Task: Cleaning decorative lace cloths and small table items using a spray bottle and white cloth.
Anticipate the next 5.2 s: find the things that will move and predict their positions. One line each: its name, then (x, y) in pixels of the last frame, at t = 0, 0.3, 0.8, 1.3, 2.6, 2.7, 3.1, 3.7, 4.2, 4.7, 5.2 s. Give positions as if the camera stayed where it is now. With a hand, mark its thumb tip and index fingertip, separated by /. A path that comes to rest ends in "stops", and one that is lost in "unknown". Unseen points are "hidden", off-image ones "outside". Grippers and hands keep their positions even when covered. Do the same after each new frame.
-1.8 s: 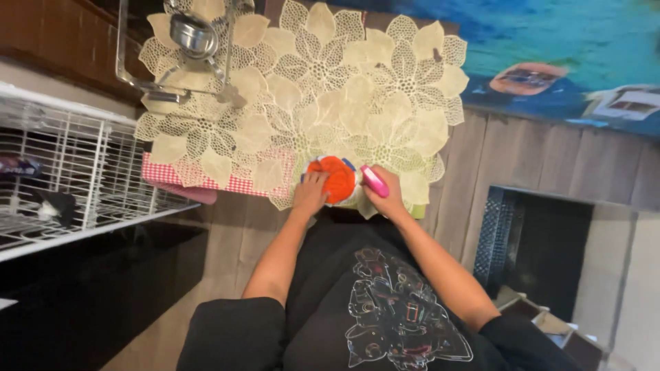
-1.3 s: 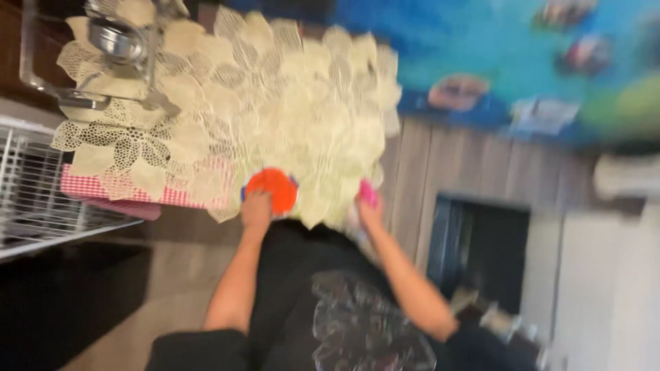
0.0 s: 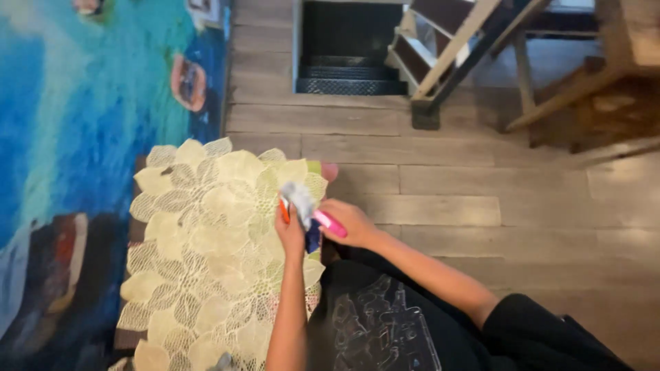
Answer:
white spray bottle with pink trigger: (330, 226) (343, 220) (309, 201) (257, 176) (191, 177) stops
round white, blue and orange cloth: (300, 212) (296, 216) (294, 248) (254, 217) (275, 226) (269, 234) (283, 219) (272, 153) (261, 173) (245, 170) (293, 192)
left hand: (293, 204)/(291, 198) (276, 223)/(283, 213) (261, 246)/(268, 246) (260, 211)/(226, 226) (266, 226)/(251, 231) (263, 230)/(249, 238) (265, 226)/(265, 217) (271, 204)/(251, 199) (284, 207)/(261, 201) (286, 207)/(267, 202) (280, 206)/(259, 199)
right hand: (320, 231)/(317, 212) (332, 230)/(326, 211) (308, 216)/(291, 209) (258, 190)/(241, 184) (301, 197)/(290, 195) (298, 205)/(286, 201) (285, 207)/(284, 204) (287, 167)/(268, 145) (276, 182)/(251, 177) (259, 170)/(239, 171) (310, 196)/(290, 198)

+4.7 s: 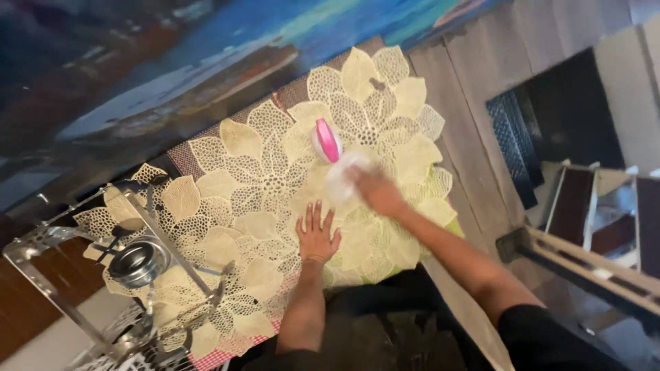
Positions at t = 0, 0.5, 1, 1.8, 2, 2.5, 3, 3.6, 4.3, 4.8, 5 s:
round white, blue and orange cloth: (351, 178) (356, 228) (368, 219) (338, 231) (357, 222) (376, 199) (405, 211) (376, 237) (372, 245) (338, 263) (372, 242)
cream floral lace doily: (382, 216) (382, 216) (382, 216) (382, 216) (382, 216) (382, 216) (382, 216) (339, 245) (337, 245) (332, 235) (332, 235)
left hand: (338, 230)/(331, 211) (335, 225)/(330, 203) (329, 231)/(329, 213) (336, 258)/(309, 226) (344, 257)/(310, 226) (363, 223)/(335, 196) (370, 230)/(340, 193) (336, 269)/(307, 236) (305, 278)/(316, 246) (316, 275)/(312, 248) (320, 277)/(311, 250)
right hand: (359, 191)/(346, 174) (362, 245)/(349, 229) (357, 247)/(348, 222) (347, 220)/(329, 205) (336, 237)/(318, 224) (360, 203)/(362, 177) (394, 235)/(379, 218) (376, 268)/(356, 249) (352, 266)/(346, 247) (336, 283)/(320, 269) (378, 260)/(355, 243)

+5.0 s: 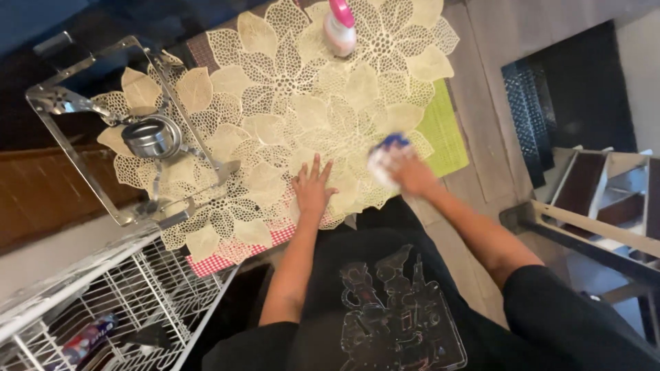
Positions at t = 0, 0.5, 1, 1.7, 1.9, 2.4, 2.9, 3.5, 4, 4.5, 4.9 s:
round white, blue and orange cloth: (392, 160) (355, 157) (348, 162) (405, 179) (389, 197) (395, 193) (466, 161) (363, 159) (380, 150) (389, 140) (341, 137)
cream floral lace doily: (359, 139) (359, 139) (359, 139) (359, 139) (351, 140) (359, 147) (396, 165) (327, 155) (364, 124) stops
left hand: (335, 193)/(329, 162) (341, 191)/(328, 166) (350, 202)/(320, 166) (337, 203)/(338, 170) (333, 203)/(340, 173) (337, 192)/(342, 184) (360, 158)/(359, 148) (295, 187)/(273, 173) (325, 175)/(322, 132) (320, 129)/(314, 102) (311, 138)/(311, 115)
right hand: (396, 180)/(374, 160) (362, 167)/(348, 155) (354, 183)/(331, 169) (410, 188)/(403, 173) (393, 203)/(389, 189) (398, 204)/(392, 191) (473, 182)/(502, 142) (354, 181)/(347, 162) (374, 157)/(377, 140) (378, 142)/(381, 116) (337, 151)/(314, 134)

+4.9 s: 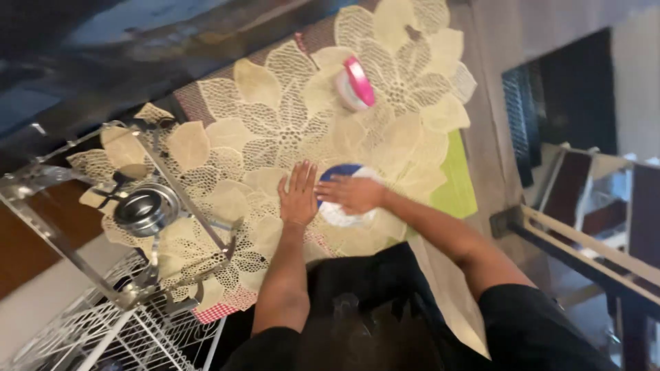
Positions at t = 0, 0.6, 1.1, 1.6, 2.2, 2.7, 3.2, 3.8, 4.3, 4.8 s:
round white, blue and orange cloth: (348, 195) (359, 145) (351, 172) (376, 179) (355, 190) (405, 150) (412, 216) (398, 210) (421, 170) (402, 243)
left hand: (315, 189)/(315, 166) (316, 190)/(312, 165) (316, 193)/(311, 170) (320, 184)/(318, 160) (323, 188)/(321, 161) (327, 185)/(326, 158) (349, 197)/(346, 170) (365, 203)/(380, 164) (371, 218)/(378, 165) (344, 221)/(345, 206)
right hand: (344, 209)/(320, 193) (347, 157)/(346, 130) (334, 185)/(323, 158) (366, 200)/(350, 178) (337, 208)/(332, 181) (380, 158)/(389, 128) (396, 219)/(389, 197) (386, 220)/(374, 200) (397, 171)/(407, 144) (396, 229)/(394, 215)

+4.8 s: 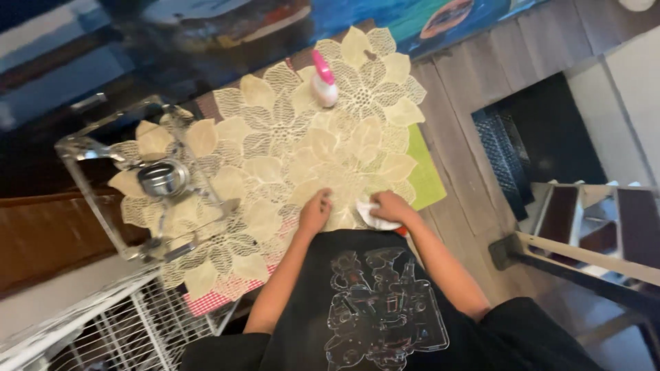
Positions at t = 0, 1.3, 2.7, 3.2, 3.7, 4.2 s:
round white, blue and orange cloth: (378, 216) (274, 126) stops
cream floral lace doily: (353, 170) (353, 172) (341, 174) (339, 173) (339, 168) (337, 163)
left hand: (328, 204)/(329, 191) (319, 227)/(320, 205) (301, 187)/(300, 185) (297, 184)/(297, 184) (318, 198)/(314, 176) (324, 221)/(328, 192)
right hand: (375, 213)/(374, 204) (375, 222)/(369, 195) (357, 209)/(349, 185) (355, 205)/(342, 178) (351, 205)/(341, 174) (337, 205)/(340, 173)

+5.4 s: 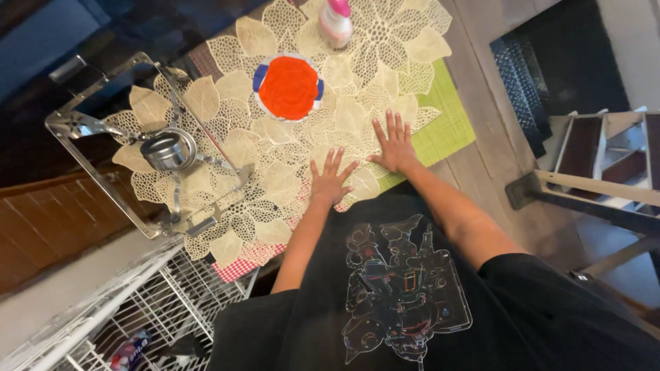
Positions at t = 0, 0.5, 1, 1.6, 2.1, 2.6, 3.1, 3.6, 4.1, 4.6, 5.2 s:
left hand: (352, 190)/(357, 161) (353, 190)/(358, 162) (354, 195)/(358, 168) (368, 189)/(367, 165) (374, 166)/(383, 144) (374, 169)/(381, 148) (372, 164)/(384, 144) (370, 162)/(376, 144) (347, 197)/(351, 171) (338, 185)/(350, 165) (339, 187)/(342, 171)
right hand: (366, 160)/(376, 118) (368, 160)/(377, 121) (368, 167)/(376, 126) (379, 152)/(384, 122) (385, 134)/(387, 108) (383, 139)/(384, 115) (385, 135)/(386, 111) (379, 158)/(382, 126) (370, 180)/(372, 150) (379, 177)/(375, 158) (338, 144)/(331, 130)

